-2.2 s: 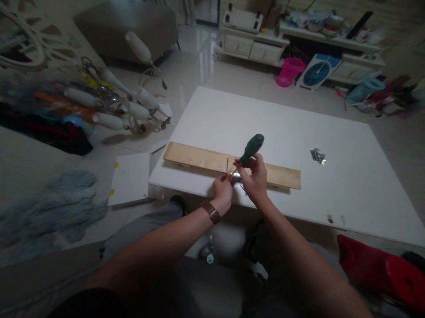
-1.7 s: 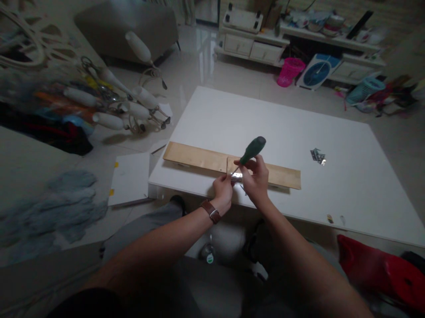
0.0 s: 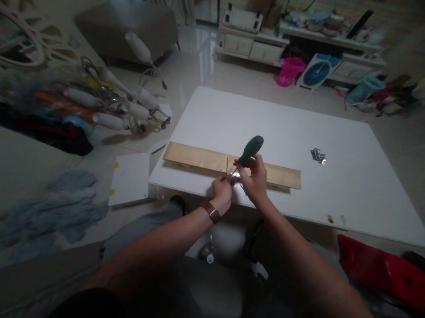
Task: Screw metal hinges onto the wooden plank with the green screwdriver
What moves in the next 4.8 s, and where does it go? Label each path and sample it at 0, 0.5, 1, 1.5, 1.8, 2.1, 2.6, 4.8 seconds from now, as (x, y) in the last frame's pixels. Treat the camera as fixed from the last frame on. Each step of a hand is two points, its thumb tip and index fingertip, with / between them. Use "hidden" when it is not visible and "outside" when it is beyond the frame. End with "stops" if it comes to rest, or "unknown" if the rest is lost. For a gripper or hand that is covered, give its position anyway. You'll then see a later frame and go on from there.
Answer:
green-handled screwdriver: (248, 154) (247, 154) (247, 153) (248, 154) (248, 153) (250, 156) (250, 155) (236, 169)
right hand: (238, 165)/(243, 155) (240, 165)/(244, 154) (240, 165)/(246, 153) (239, 164)/(247, 153) (238, 164)/(247, 154) (240, 163)/(248, 155) (240, 162)/(246, 158) (237, 173)/(238, 174)

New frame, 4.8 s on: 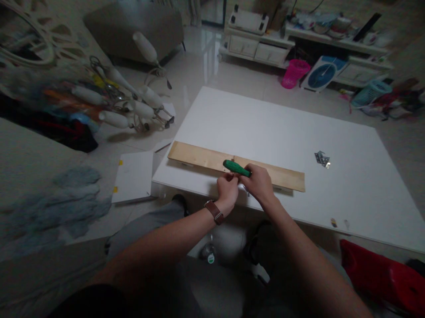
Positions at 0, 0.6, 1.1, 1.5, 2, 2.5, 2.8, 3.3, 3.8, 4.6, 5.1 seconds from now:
green-handled screwdriver: (240, 170) (241, 168) (242, 169) (240, 171) (261, 174) (269, 196) (268, 195) (266, 194) (270, 184) (268, 170) (280, 168)
small wooden block: (240, 162) (240, 162) (240, 162) (240, 162) (240, 162) (240, 162) (240, 162) (240, 162) (240, 162) (243, 165) (261, 177)
left hand: (239, 174)/(238, 176) (239, 174)/(239, 176) (239, 175)/(240, 177) (239, 175)/(241, 177) (237, 175)/(239, 177) (236, 171)/(231, 175) (237, 173)/(232, 176) (240, 176)/(235, 178) (241, 174)/(237, 178) (236, 170)/(233, 172) (253, 174)/(248, 173)
right hand: (241, 174)/(242, 175) (241, 174)/(244, 179) (241, 173)/(244, 178) (242, 176)/(243, 178) (261, 179)/(259, 178) (272, 198)/(266, 194) (272, 198)/(266, 194) (270, 198)/(264, 190) (268, 186)/(266, 182) (262, 174)/(263, 180) (265, 172)/(265, 171)

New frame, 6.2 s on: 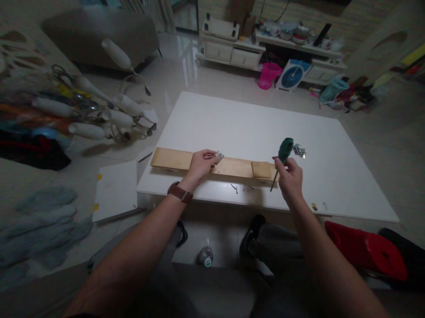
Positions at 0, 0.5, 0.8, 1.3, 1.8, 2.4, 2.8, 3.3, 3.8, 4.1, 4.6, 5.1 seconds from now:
green-handled screwdriver: (283, 156) (268, 166) (266, 170) (266, 169) (275, 164) (279, 162) (277, 162) (276, 162) (277, 162) (275, 161) (281, 158) (275, 153)
silver metal hinge: (218, 157) (220, 158) (220, 158) (220, 158) (225, 164) (238, 186) (240, 188) hidden hidden hidden (233, 182) (215, 168)
left hand: (223, 158)/(218, 155) (224, 158)/(221, 158) (223, 158)/(221, 158) (220, 160)/(217, 153) (226, 168)/(230, 164) (239, 190)/(244, 185) (245, 195)/(245, 189) (245, 189)/(243, 194) (244, 189)/(243, 193) (244, 189)/(241, 191) (235, 186)/(236, 185) (208, 171)/(217, 169)
right hand: (274, 159)/(272, 162) (262, 170)/(264, 172) (260, 173)/(263, 174) (260, 171)/(263, 173) (265, 166)/(267, 168) (268, 162)/(271, 166) (266, 162)/(269, 166) (265, 162)/(267, 166) (265, 161)/(268, 165) (261, 162)/(268, 167) (270, 157)/(273, 158) (266, 149)/(270, 152)

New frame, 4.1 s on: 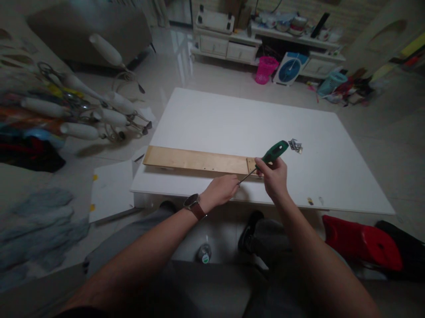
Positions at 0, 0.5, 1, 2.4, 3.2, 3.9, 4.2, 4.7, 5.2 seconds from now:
green-handled screwdriver: (269, 157) (276, 153) (269, 149) (245, 142) (236, 146) (223, 145) stops
silver metal hinge: hidden (228, 180) (211, 166) (212, 170) stops
left hand: (239, 186)/(237, 188) (230, 183)/(231, 182) (203, 168)/(212, 166) (209, 178)/(213, 180) (208, 176)/(213, 177) stops
right hand: (255, 158)/(262, 163) (264, 153)/(268, 154) (259, 145)/(264, 148) (231, 142)/(237, 144) (224, 147)/(228, 147) (216, 149)/(216, 148) (212, 151)/(221, 148) (211, 152)/(218, 149) (216, 158)/(215, 150)

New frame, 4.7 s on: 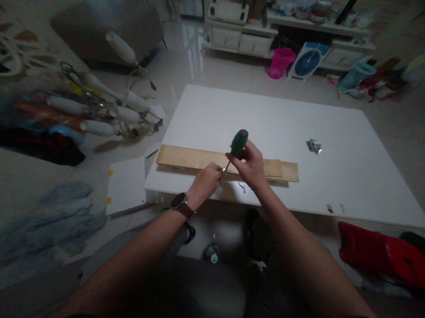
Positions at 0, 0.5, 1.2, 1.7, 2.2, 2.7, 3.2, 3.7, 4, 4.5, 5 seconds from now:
green-handled screwdriver: (236, 148) (238, 148) (233, 152) (233, 149) (238, 148) (240, 157) (233, 146) (239, 156) (236, 146) (237, 156) (235, 148)
right hand: (226, 154)/(233, 151) (230, 160)/(229, 151) (224, 162)/(227, 163) (226, 163)/(225, 157) (226, 164)/(225, 155) (221, 162)/(224, 158) (227, 162)/(226, 155) (223, 163)/(223, 159) (228, 163)/(226, 152) (222, 161)/(225, 156) (226, 160)/(226, 152)

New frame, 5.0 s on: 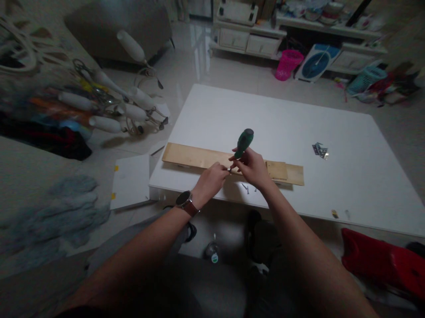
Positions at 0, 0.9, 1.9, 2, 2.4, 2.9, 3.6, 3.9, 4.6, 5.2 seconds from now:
green-handled screwdriver: (241, 148) (240, 149) (239, 154) (239, 154) (241, 154) (242, 153) (239, 155) (257, 147) (269, 174) (268, 175)
left hand: (225, 176)/(229, 178) (225, 176)/(229, 179) (224, 175)/(229, 176) (224, 176)/(230, 176) (225, 176)/(229, 176) (224, 176)/(229, 177) (224, 175)/(230, 177) (223, 177)/(228, 178) (237, 191)/(238, 191) (236, 196)/(236, 195)
right hand: (232, 161)/(232, 152) (230, 160)/(232, 152) (229, 163)/(231, 160) (230, 163)/(230, 160) (231, 162)/(231, 157) (232, 162)/(231, 157) (231, 163)/(232, 160) (246, 159)/(249, 156) (262, 184)/(266, 184) (263, 184)/(267, 185)

